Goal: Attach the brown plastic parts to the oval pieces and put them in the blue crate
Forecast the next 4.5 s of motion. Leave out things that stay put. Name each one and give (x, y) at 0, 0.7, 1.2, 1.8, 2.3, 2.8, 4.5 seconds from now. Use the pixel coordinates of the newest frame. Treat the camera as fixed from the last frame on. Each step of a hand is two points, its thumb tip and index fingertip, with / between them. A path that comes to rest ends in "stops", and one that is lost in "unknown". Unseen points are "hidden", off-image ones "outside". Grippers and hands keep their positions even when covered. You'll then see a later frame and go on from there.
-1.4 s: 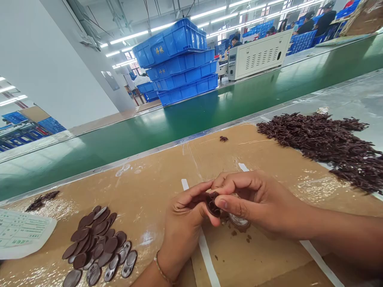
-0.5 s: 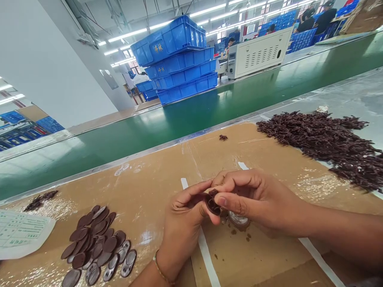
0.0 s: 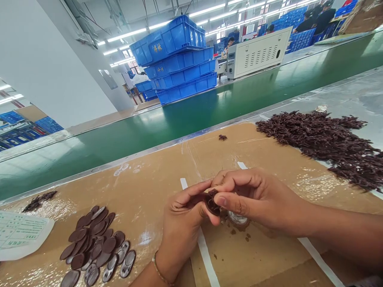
brown oval piece with plastic figure: (212, 203) (212, 204) (212, 204) (213, 204) (213, 203) (213, 203) outside
right hand: (215, 201)/(224, 215) (215, 202)/(225, 215) (215, 202)/(225, 215) (215, 203)/(226, 215) (214, 200)/(226, 214) (215, 202)/(228, 216) outside

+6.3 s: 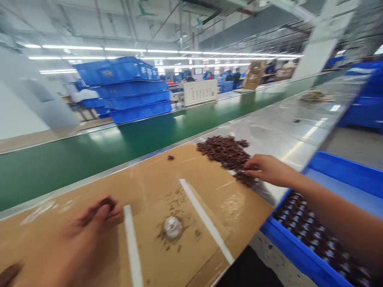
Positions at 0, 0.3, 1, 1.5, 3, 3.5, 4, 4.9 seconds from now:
brown oval piece: hidden (116, 209) (124, 203) (124, 208) (121, 204) (109, 209) (117, 208) (124, 214)
brown plastic figure part: hidden hidden (164, 183) (169, 186) (174, 207) (173, 208) (175, 208) (165, 205)
right hand: (248, 171)/(248, 172) (222, 156)/(224, 156) (166, 183)/(167, 182) (169, 190)/(169, 185) (166, 220)/(174, 220) (169, 216)/(175, 218) (174, 216)/(176, 220) (160, 211)/(164, 202)

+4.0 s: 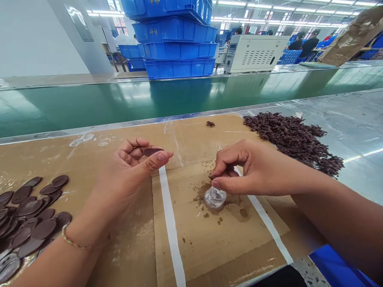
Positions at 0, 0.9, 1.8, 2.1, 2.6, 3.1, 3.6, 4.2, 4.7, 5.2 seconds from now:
brown oval piece: (153, 152) (167, 159) (192, 179) (192, 180) (191, 179) (192, 180) stops
brown plastic figure part: (221, 175) (223, 165) (202, 174) (200, 178) stops
left hand: (166, 151)/(151, 143) (177, 160)/(163, 150) (201, 194)/(197, 167) (205, 194)/(197, 170) (206, 192)/(199, 168) (207, 189)/(202, 173) (203, 191)/(201, 171) (205, 193)/(203, 170) stops
right hand: (218, 183)/(219, 188) (213, 170)/(220, 161) (208, 176)/(201, 174) (204, 182)/(198, 179) (197, 185)/(202, 189) (194, 181)/(201, 188) (192, 180)/(202, 189) (193, 180)/(201, 190) (194, 181)/(201, 193) (192, 181)/(199, 193)

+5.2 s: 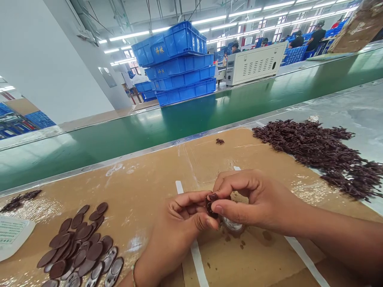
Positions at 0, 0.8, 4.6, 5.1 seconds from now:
right hand: (209, 206)/(217, 217) (209, 207)/(214, 217) outside (291, 161)/(293, 164)

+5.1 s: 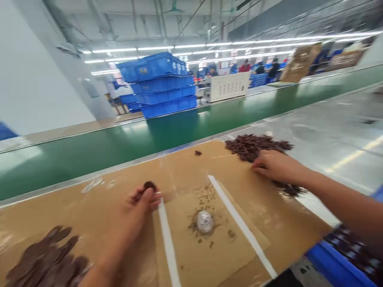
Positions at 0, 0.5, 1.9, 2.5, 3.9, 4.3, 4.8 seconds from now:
brown oval piece: (150, 187) (154, 189) (151, 192) (156, 191) (157, 190) (184, 208) (185, 210)
brown plastic figure part: hidden hidden (206, 201) (204, 205) (205, 201) (197, 192) (189, 203)
left hand: (156, 188)/(152, 193) (159, 189)/(157, 188) (161, 189)/(156, 186) (165, 194)/(158, 181) (165, 195)/(159, 181) (191, 215)/(184, 194) (192, 219)/(187, 196)
right hand: (252, 168)/(254, 171) (254, 168)/(261, 172) (201, 202)/(201, 204) (200, 212)/(200, 214) (200, 202)/(202, 204) (192, 189)/(194, 189) (189, 204)/(189, 201)

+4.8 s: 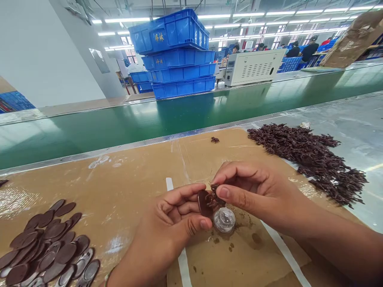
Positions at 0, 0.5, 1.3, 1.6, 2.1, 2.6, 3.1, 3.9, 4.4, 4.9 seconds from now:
brown plastic figure part: (215, 197) (213, 200) (213, 204) (211, 204) (207, 203) stops
left hand: (216, 217)/(207, 187) (218, 223)/(209, 189) (216, 221)/(209, 193) (217, 219)/(211, 189) (215, 220)/(210, 189) (213, 219)/(205, 194) (214, 219)/(211, 195) stops
right hand: (216, 199)/(214, 194) (216, 203)/(213, 199) (215, 205)/(211, 201) (213, 207)/(217, 207) (209, 206)/(212, 207) (206, 205)/(210, 207) (205, 206)/(211, 210) stops

